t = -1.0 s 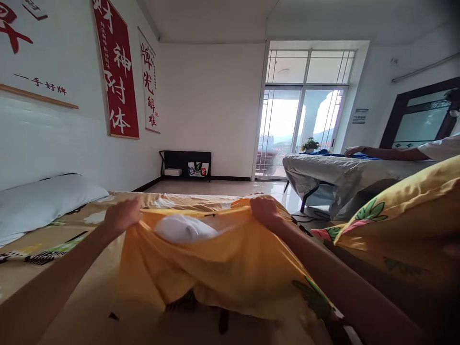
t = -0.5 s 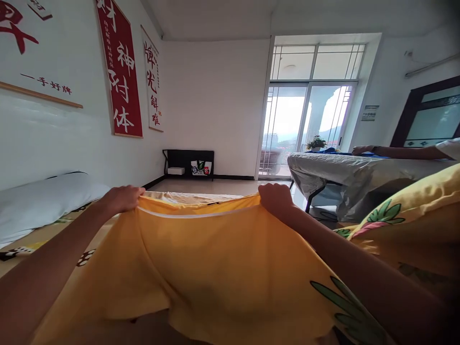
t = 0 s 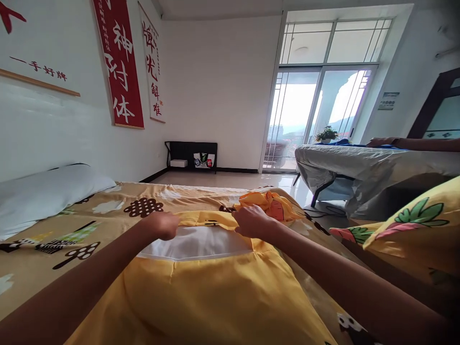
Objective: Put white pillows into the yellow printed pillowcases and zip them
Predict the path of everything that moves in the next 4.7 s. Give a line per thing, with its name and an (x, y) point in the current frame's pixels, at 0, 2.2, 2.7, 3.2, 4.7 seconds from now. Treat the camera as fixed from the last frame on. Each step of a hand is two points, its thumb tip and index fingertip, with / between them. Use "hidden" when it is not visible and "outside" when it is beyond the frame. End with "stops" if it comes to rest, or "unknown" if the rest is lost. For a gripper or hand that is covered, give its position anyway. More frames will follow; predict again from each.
yellow printed pillowcase: (201, 283) (202, 281) (191, 283) (194, 276) (203, 270)
white pillow insert: (195, 244) (193, 245) (190, 233) (194, 238) (200, 248)
right hand: (238, 227)/(237, 222) (283, 235)/(284, 246) (278, 236)/(278, 234) (274, 237)/(271, 235) (246, 225)/(246, 223)

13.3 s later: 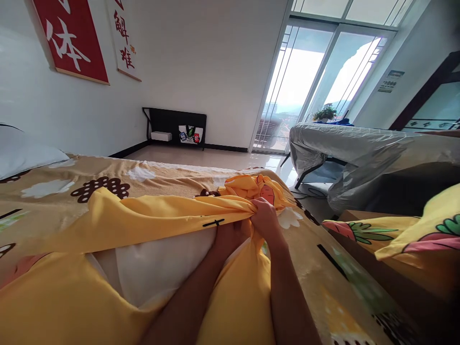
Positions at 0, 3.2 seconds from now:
white pillow insert: (158, 266) (146, 264)
left hand: (243, 219)/(249, 209) (234, 254)/(236, 255)
right hand: (253, 213)/(244, 207) (257, 203)/(252, 202)

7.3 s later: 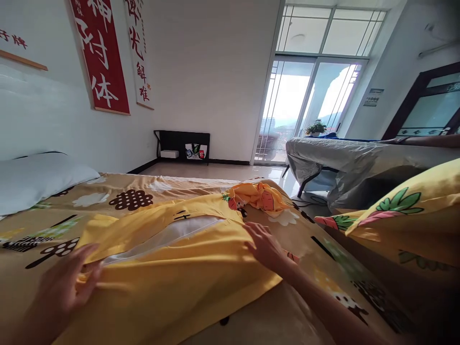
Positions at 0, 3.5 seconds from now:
yellow printed pillowcase: (172, 268) (158, 265)
white pillow insert: (172, 236) (202, 266)
left hand: (97, 265)/(99, 248) (282, 265)/(279, 268)
right hand: (247, 242)/(241, 229) (279, 284)/(283, 296)

